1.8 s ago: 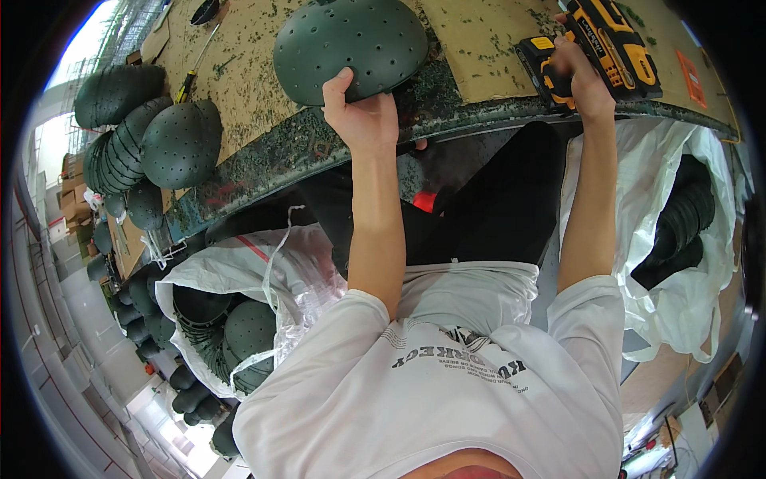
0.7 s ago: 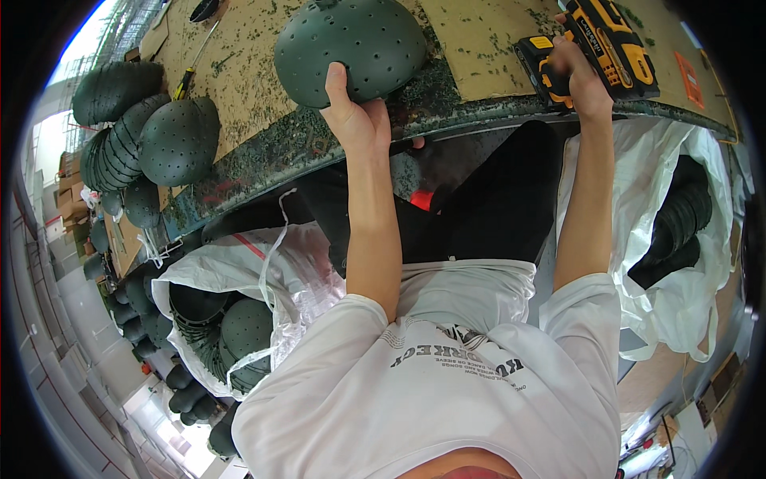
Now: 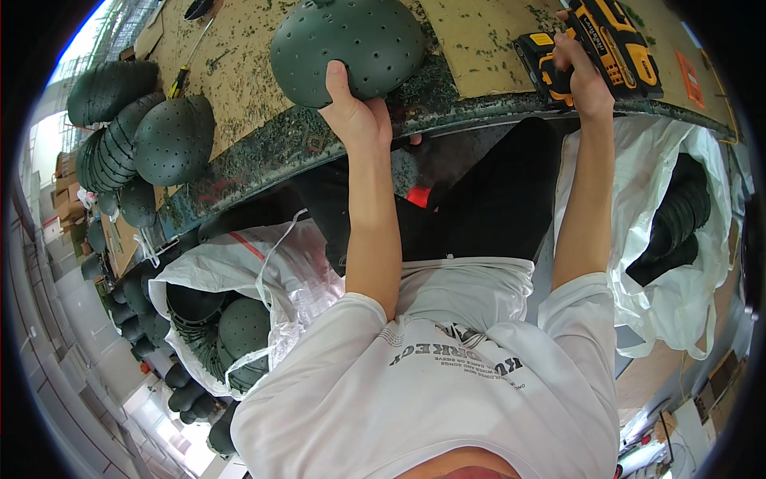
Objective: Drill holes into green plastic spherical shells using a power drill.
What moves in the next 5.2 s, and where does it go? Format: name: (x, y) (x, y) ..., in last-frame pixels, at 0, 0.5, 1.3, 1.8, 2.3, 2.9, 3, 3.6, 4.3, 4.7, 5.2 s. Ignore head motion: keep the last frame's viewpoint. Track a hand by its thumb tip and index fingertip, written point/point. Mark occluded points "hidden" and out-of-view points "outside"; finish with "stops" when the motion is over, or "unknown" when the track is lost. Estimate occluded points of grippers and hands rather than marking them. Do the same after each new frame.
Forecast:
green perforated plastic dome shell: (347, 48) (348, 48) (347, 48) (351, 43) (349, 46) (355, 51) (354, 51) (358, 54) (357, 73) (356, 86) (357, 93)
left hand: (335, 64)/(320, 46) (338, 61)/(322, 44) (319, 79)/(328, 64) (337, 57)/(329, 37) (335, 64)/(322, 43) (337, 72)/(348, 59) (334, 73)/(353, 60) (340, 76)/(377, 70) (381, 109)/(386, 103) (390, 115)/(381, 108) (396, 115)/(395, 113)
right hand: (560, 37)/(554, 17) (561, 36)/(555, 16) (559, 36)/(554, 16) (560, 35)/(555, 16) (564, 37)/(556, 15) (562, 34)/(556, 16) (560, 37)/(557, 25) (554, 133)/(549, 122) (425, 93)/(423, 106) (424, 100)/(423, 112) (426, 105)/(426, 120)

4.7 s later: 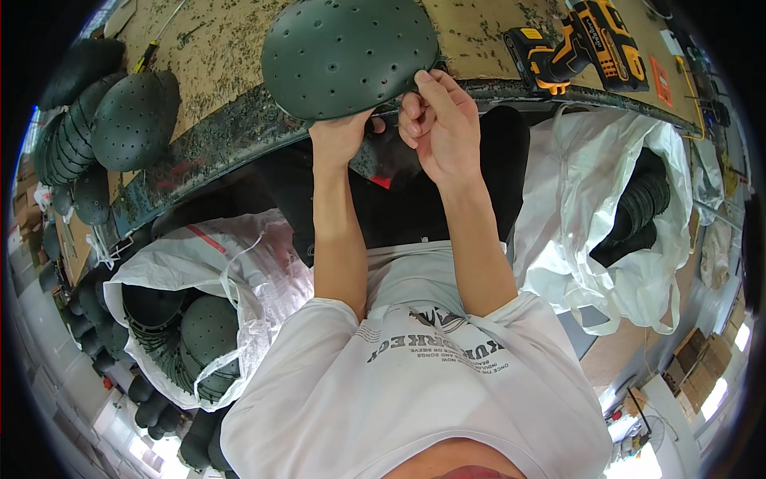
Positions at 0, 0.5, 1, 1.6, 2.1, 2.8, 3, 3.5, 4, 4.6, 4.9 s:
green perforated plastic dome shell: (349, 56) (350, 64) (365, 54) (421, 39) (405, 44) (368, 57) (368, 57) (365, 53) (361, 55) stops
yellow and black cordless drill: (594, 48) (594, 48) (594, 48) (594, 48) (594, 48) (594, 48) (589, 37) (628, 96) (561, 151) (574, 142) (568, 122)
left hand: (378, 91)/(369, 83) (384, 91)/(383, 89) (388, 100)/(385, 86) (392, 87)/(410, 90) (345, 87)/(374, 93) (273, 88)/(253, 69) (363, 66)/(300, 14) (413, 81)/(353, 4) stops
right hand: (422, 74)/(420, 87) (423, 81)/(421, 95) (431, 73)/(426, 87) (457, 100)/(448, 96) (463, 92)/(458, 92) (571, 117)/(599, 110) (551, 54)/(572, 32) (592, 94)/(584, 67) (548, 181)/(546, 148) (558, 182)/(556, 150) (569, 171)/(554, 137)

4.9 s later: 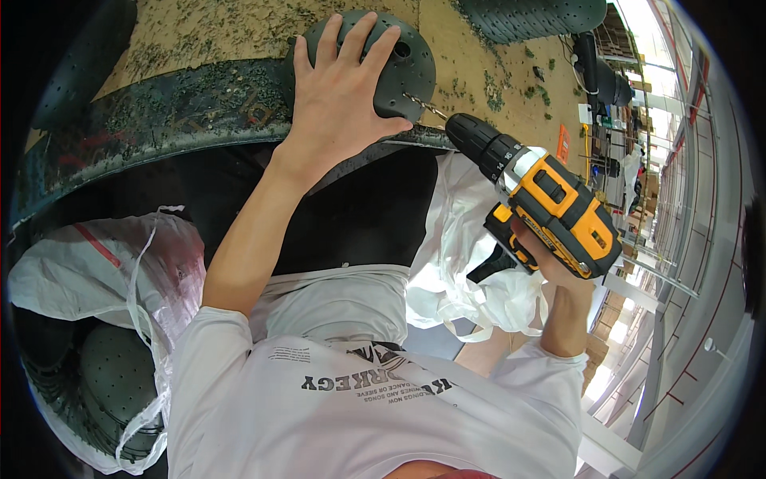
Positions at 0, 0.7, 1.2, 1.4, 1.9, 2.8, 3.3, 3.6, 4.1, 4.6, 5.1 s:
green perforated plastic dome shell: (363, 75) (377, 77) (381, 84) (385, 88) (383, 89) (387, 96) (389, 99) (387, 101) (387, 98) (387, 95) (376, 81)
yellow and black cordless drill: (553, 208) (518, 155) (538, 268) (458, 255) (422, 255) (421, 253) (416, 253) (417, 254) (405, 245) (448, 269) (557, 223)
left hand: (400, 114)/(401, 32) (402, 105)/(409, 24) (406, 62)/(387, 21) (410, 63)/(387, 18) (409, 100)/(391, 17) unknown
right hand: (515, 225)/(517, 203) (504, 206)/(520, 146) (491, 264)/(505, 247) (419, 251)/(425, 243) (388, 242)/(398, 223) (385, 241)/(395, 226) (382, 240)/(391, 225) (383, 244)/(392, 233) (384, 229)/(385, 221) (412, 263)/(422, 253) (518, 225)/(525, 207)

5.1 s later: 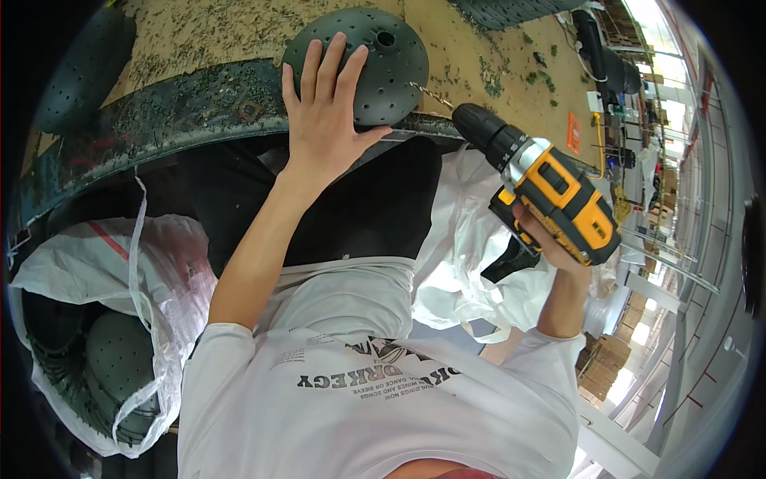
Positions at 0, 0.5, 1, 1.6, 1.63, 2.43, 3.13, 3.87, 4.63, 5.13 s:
green perforated plastic dome shell: (357, 69) (359, 72) (360, 74) (360, 74) (356, 73) (361, 70) (368, 71) (345, 49) stops
yellow and black cordless drill: (553, 195) (572, 149) (585, 132) (500, 109) (487, 104) (546, 130) (540, 133) (540, 128) (416, 220) (408, 222)
right hand: (518, 207)/(522, 186) (532, 185)/(537, 148) (555, 175)/(551, 138) (534, 153)/(521, 99) (527, 148)/(512, 83) (513, 116)/(516, 102) (511, 116)/(512, 100) (509, 115)/(514, 98) (391, 223)/(402, 207) (388, 217)/(395, 205)

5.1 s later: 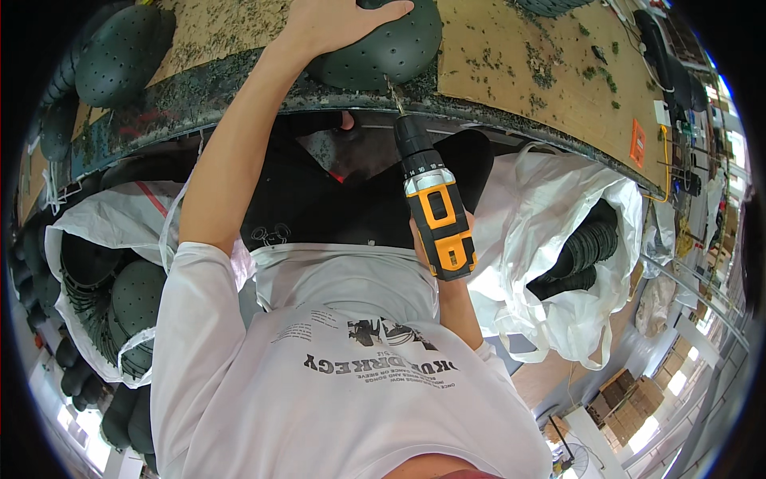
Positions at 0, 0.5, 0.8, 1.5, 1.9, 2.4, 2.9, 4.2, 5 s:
green perforated plastic dome shell: (373, 35) (384, 35) (375, 39) (363, 27) (370, 33) (363, 8) outside outside (353, 4)
yellow and black cordless drill: (437, 216) (423, 208) (414, 182) (544, 159) (547, 92) (561, 91) (564, 94) (561, 92) (567, 100)
left hand: (407, 4)/outside (410, 5)/outside (402, 17)/outside outside (309, 109)/(327, 100) (317, 63)/(327, 57) (313, 5)/outside (309, 10)/(326, 6) (344, 39)/(341, 26)
right hand: (416, 207)/(424, 196) (413, 196)/(422, 186) (401, 187)/(410, 169) (511, 141)/(507, 138) (518, 82)/(526, 78) (530, 76)/(530, 85) (529, 76)/(531, 82) (530, 76)/(529, 83) (537, 78)/(534, 86)

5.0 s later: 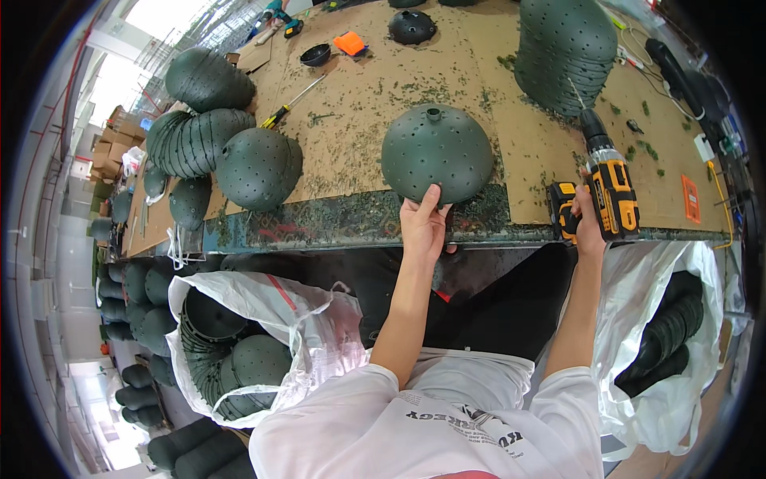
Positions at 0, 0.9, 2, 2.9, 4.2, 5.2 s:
green perforated plastic dome shell: (437, 154) (446, 154) (456, 167) (468, 149) (434, 142) (444, 146)
yellow and black cordless drill: (607, 195) (617, 200) (618, 205) (606, 189) (594, 184) (510, 273)
left hand: (435, 187)/(432, 176) (436, 194)/(435, 178) (439, 197)/(439, 185) (427, 159)/(440, 153) (381, 127)/(367, 118) (464, 106)/(456, 100)
right hand: (580, 185)/(580, 193) (590, 192)/(595, 176) (595, 198)/(599, 184) (581, 180)/(580, 187) (568, 180)/(577, 172) (488, 283)/(493, 270)

